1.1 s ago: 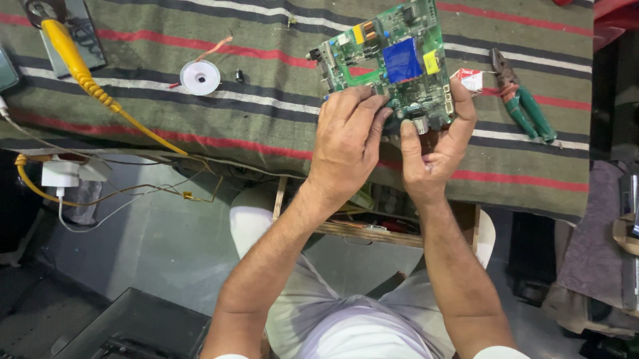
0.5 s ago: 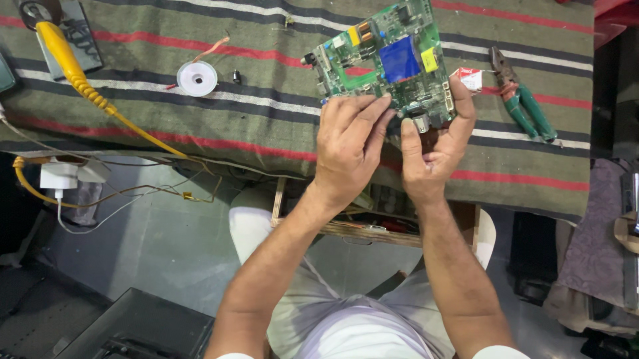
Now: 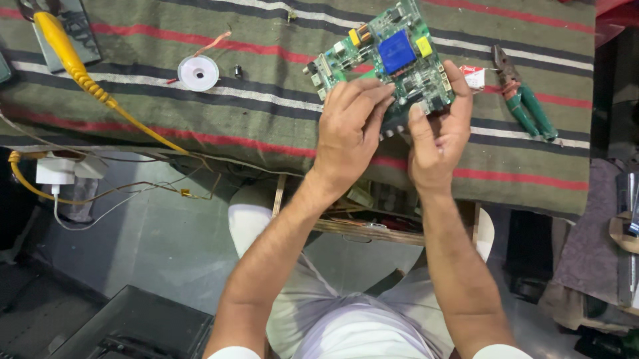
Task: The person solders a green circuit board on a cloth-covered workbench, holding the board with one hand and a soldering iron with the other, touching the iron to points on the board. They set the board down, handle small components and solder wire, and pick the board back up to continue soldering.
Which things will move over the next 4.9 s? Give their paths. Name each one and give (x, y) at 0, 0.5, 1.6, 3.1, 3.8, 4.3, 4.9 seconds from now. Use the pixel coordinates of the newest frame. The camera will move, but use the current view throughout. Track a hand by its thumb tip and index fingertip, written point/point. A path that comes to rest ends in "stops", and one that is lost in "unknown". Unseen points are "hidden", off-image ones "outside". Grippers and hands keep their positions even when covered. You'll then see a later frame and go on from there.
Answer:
green circuit board: (382, 68) (379, 71) (380, 71) (384, 74) (384, 75) (383, 74) (381, 38)
left hand: (385, 103)/(390, 87) (385, 89)/(384, 81) (389, 91)/(388, 81) (391, 132)/(397, 84) (388, 130)/(397, 81) (388, 132)/(398, 81) (385, 88)/(386, 36)
right hand: (415, 109)/(447, 71) (429, 96)/(443, 61) (428, 94)/(440, 63) (433, 92)/(441, 62) (432, 92)/(443, 62) (432, 92)/(440, 62) (426, 33)/(435, 1)

